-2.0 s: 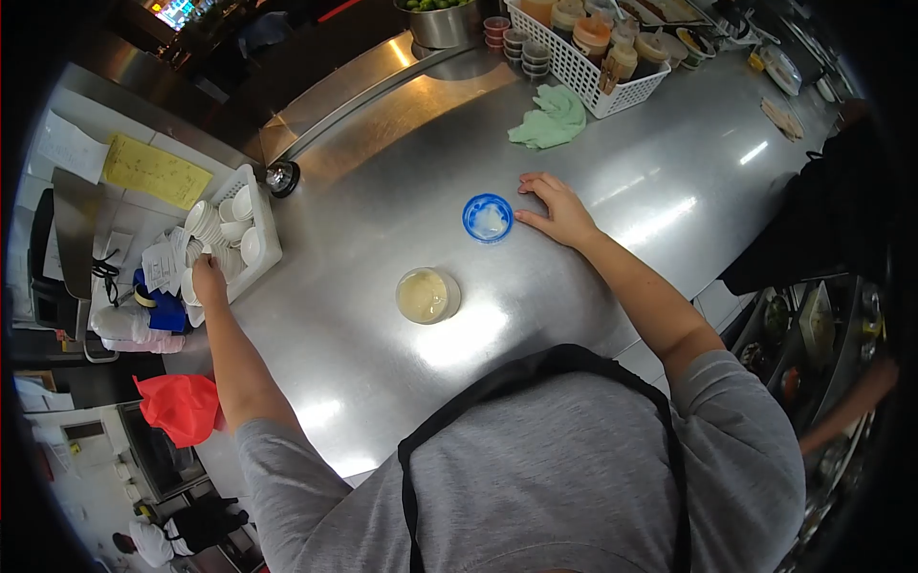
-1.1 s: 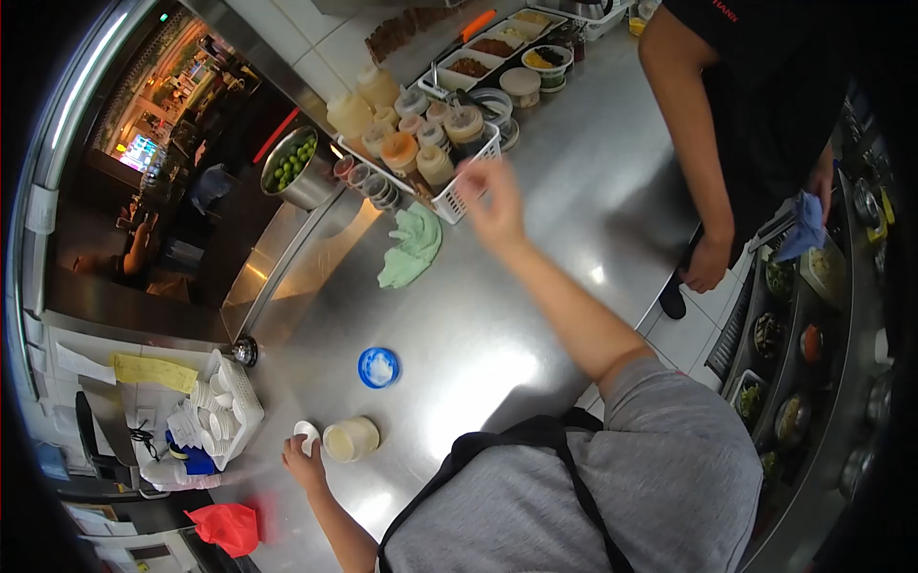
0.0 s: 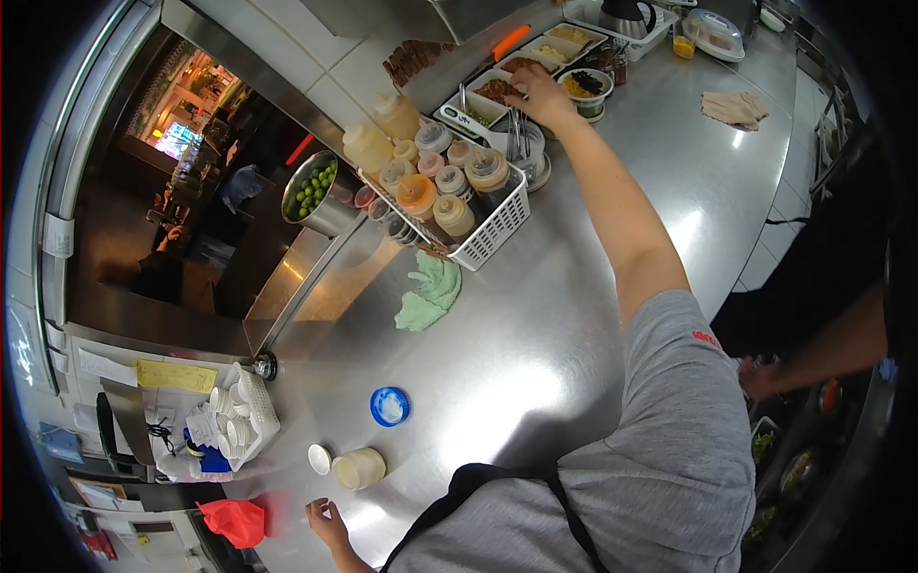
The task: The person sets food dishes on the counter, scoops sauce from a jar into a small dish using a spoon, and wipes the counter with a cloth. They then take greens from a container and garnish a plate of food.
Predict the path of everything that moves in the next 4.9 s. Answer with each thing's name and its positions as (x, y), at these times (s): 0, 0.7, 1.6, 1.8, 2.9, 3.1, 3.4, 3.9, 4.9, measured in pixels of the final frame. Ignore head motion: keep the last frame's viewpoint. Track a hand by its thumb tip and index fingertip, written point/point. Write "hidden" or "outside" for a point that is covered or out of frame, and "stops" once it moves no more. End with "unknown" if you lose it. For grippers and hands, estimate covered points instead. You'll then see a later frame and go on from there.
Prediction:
metal spoon: hidden hidden hidden hidden hidden (507, 127) (481, 133) (431, 311) (362, 439)
left hand: (331, 506)/(326, 504) (342, 519)/(337, 517) (353, 520)/(348, 518) (355, 519)/(351, 517) (356, 524)/(354, 523) (352, 525)/(348, 523) (291, 496)/(281, 494) (412, 330)/(402, 318) (270, 470)/(238, 452)
right hand: (505, 101)/(514, 81) (486, 102)/(495, 97) (449, 94)/(457, 91) (457, 92)/(462, 80) (478, 91)/(473, 90) (495, 101)/(495, 96) (505, 124)/(503, 126) (446, 301)/(443, 298) (364, 419)/(365, 416)

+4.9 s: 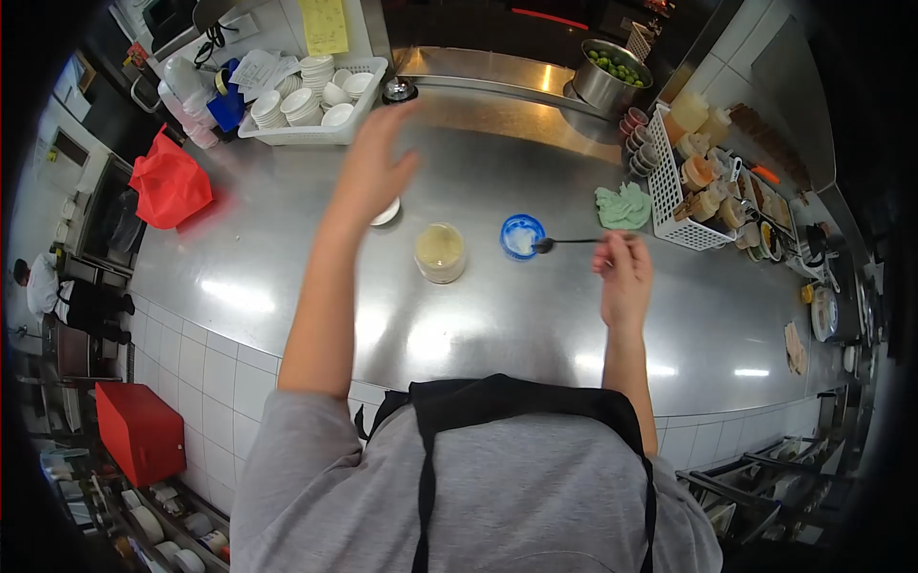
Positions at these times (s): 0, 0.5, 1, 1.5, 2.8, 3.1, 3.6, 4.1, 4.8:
jar of creamy sauce: (440, 252) (441, 251) (409, 246) (380, 213) (321, 199) (336, 196) (351, 191) (345, 188) (322, 185)
metal spoon: (568, 242) (441, 232) (392, 244) (399, 229) (377, 201) (380, 183) (356, 201) (373, 190) (385, 196)
left hand: (417, 157)/(416, 103) (448, 288)/(423, 221) (418, 269)/(383, 216) (369, 228)/(365, 198) (324, 216)/(295, 183) (334, 216)/(314, 176) (334, 212)/(337, 166) (345, 209)/(324, 167) (324, 204)/(297, 165)
right hand: (616, 236)/(609, 233) (452, 229)/(453, 229) (411, 249)/(408, 240) (412, 228)/(404, 229) (397, 209)/(396, 203) (414, 185)/(410, 184) (375, 217)/(362, 207) (403, 203)/(395, 200) (415, 209)/(401, 201)

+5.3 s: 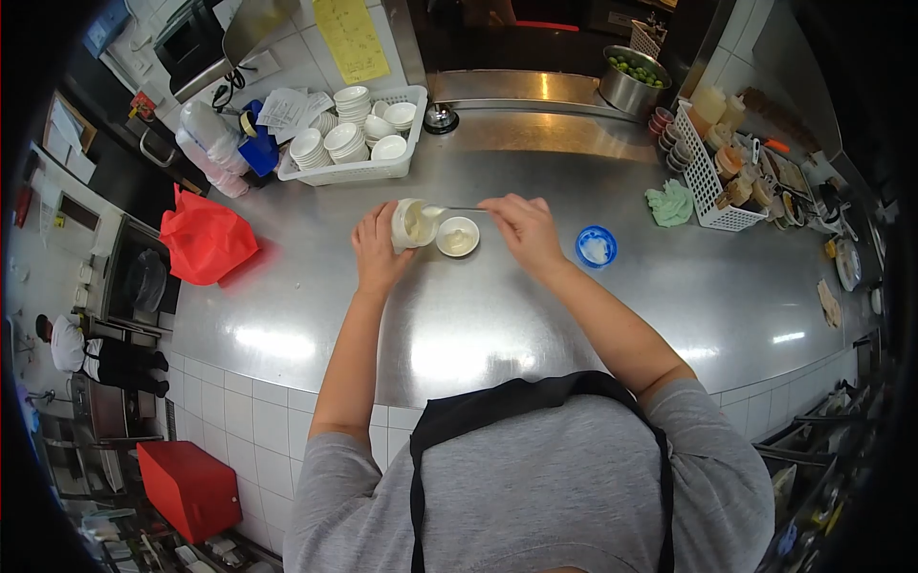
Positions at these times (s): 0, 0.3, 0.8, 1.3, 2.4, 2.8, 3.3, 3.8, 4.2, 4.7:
jar of creamy sauce: (412, 223) (423, 213) (405, 218) (391, 223) (436, 215) (410, 213) (381, 224) (400, 235) (414, 235) (426, 245)
metal spoon: (458, 209) (445, 218) (469, 223) (473, 228) (444, 232) (455, 214) (471, 231) (473, 221) (433, 224) (430, 255)
left hand: (415, 244)/(393, 202) (418, 237)/(408, 192) (410, 240)/(385, 201) (399, 243)/(366, 206) (426, 241)/(425, 193) (425, 233)/(387, 199) (400, 239)/(355, 212) (412, 256)/(375, 218) (425, 265)/(399, 208) (455, 266)/(397, 223)
right hand: (496, 213)/(489, 206) (474, 233)/(463, 226) (499, 230)/(490, 230) (503, 235)/(487, 228) (462, 241)/(450, 230) (491, 222)/(477, 221) (508, 243)/(491, 234) (511, 225)/(498, 221) (479, 233)/(460, 227) (450, 273)/(449, 260)

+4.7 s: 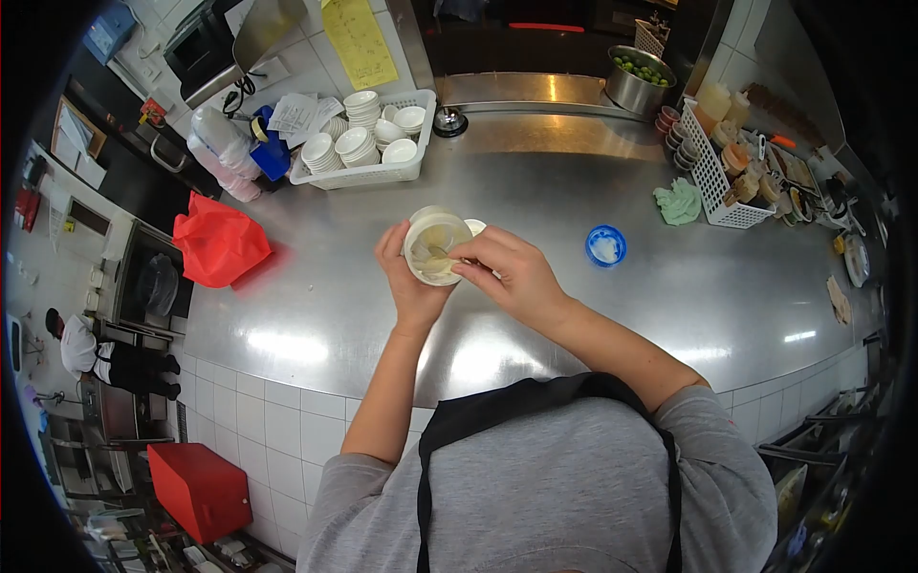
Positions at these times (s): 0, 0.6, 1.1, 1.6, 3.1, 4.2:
jar of creamy sauce: (438, 245) (459, 250) (465, 249) (470, 249) (480, 244) (487, 243)
metal spoon: (442, 254) (480, 241) (481, 260) (475, 278) (496, 254) (487, 241)
left hand: (466, 266)/(409, 223) (490, 267)/(425, 229) unknown
right hand: (461, 271)/(460, 258) (492, 251)/(494, 244) (502, 272)/(493, 258) (510, 291)/(498, 276) (530, 276)/(518, 275) (520, 272)/(505, 263)

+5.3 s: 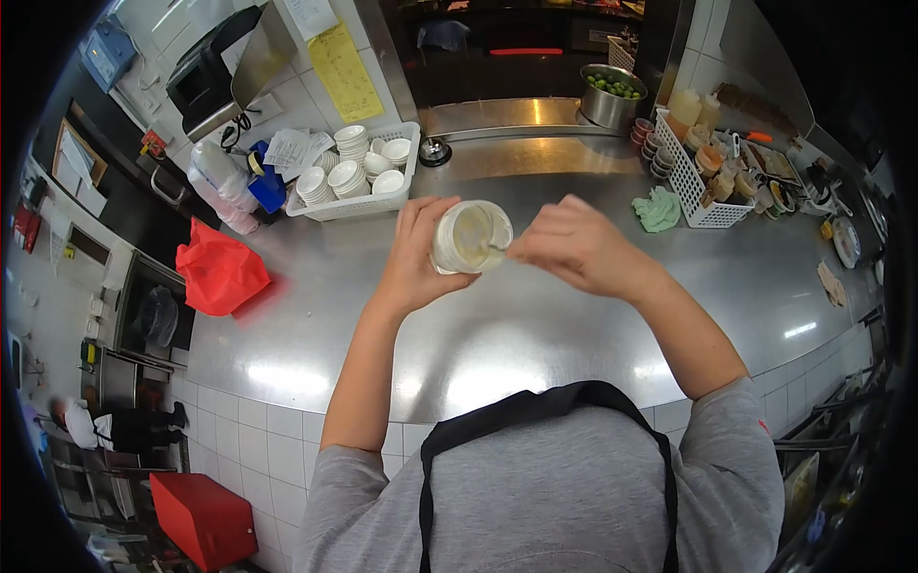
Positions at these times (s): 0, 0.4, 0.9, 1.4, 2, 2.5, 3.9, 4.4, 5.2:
jar of creamy sauce: (470, 238) (469, 245) (476, 246) (480, 247) stops
metal spoon: (495, 248) (485, 244) (498, 244) (502, 247) (508, 241) (522, 251) (501, 247) (507, 257) (518, 241)
left hand: (471, 272)/(456, 200) (476, 270)/(454, 206) (483, 274)/(459, 211) (484, 271)/(464, 211) (487, 263)/(459, 213) (486, 276)/(470, 209) (488, 282)/(470, 208) (488, 282)/(482, 210) (500, 259)/(457, 216)
right hand: (528, 263)/(516, 255) (520, 257)/(503, 244) (529, 263)/(517, 249) (527, 258)/(523, 252) (521, 236)/(518, 233) (546, 262)/(538, 249) (527, 253)/(521, 243) (538, 262)/(528, 254) (544, 242)/(538, 235)

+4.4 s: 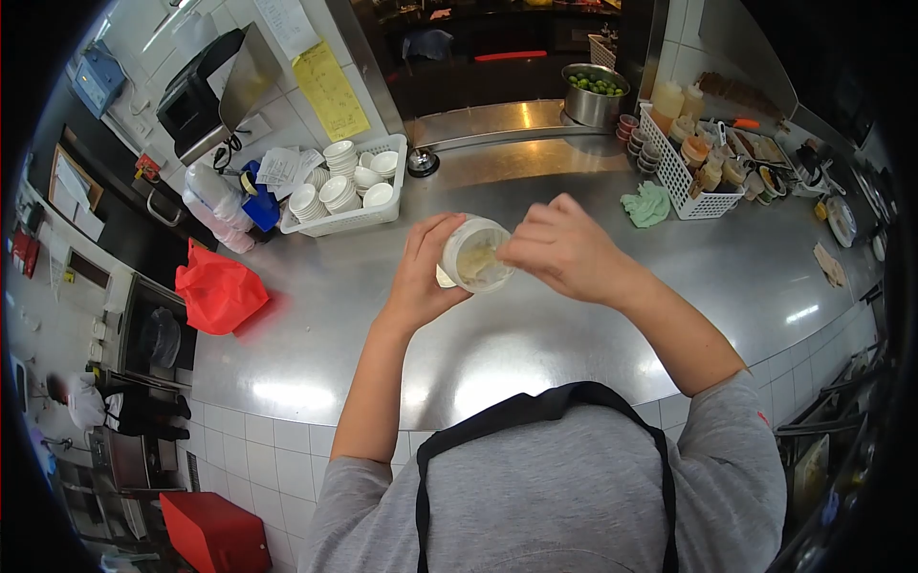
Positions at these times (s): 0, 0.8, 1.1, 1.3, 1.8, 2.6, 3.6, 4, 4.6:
metal spoon: (489, 262) (497, 246) (505, 241) (484, 251) (491, 235) (489, 241) (477, 272) (502, 234) (508, 240)
left hand: (476, 288)/(463, 218) (486, 265)/(439, 226) (486, 264)/(437, 227) (495, 271)/(453, 222) (492, 289)/(453, 209) (490, 274)/(443, 216) (487, 280)/(445, 228) (488, 279)/(439, 221) (487, 292)/(448, 238)
right hand: (520, 265)/(509, 258) (522, 245)/(516, 239) (530, 236)/(523, 232) (502, 245)/(494, 244) (508, 242)/(509, 235) (523, 238)/(518, 232) (516, 288)/(504, 275) (532, 264)/(526, 252) (536, 252)/(528, 244)

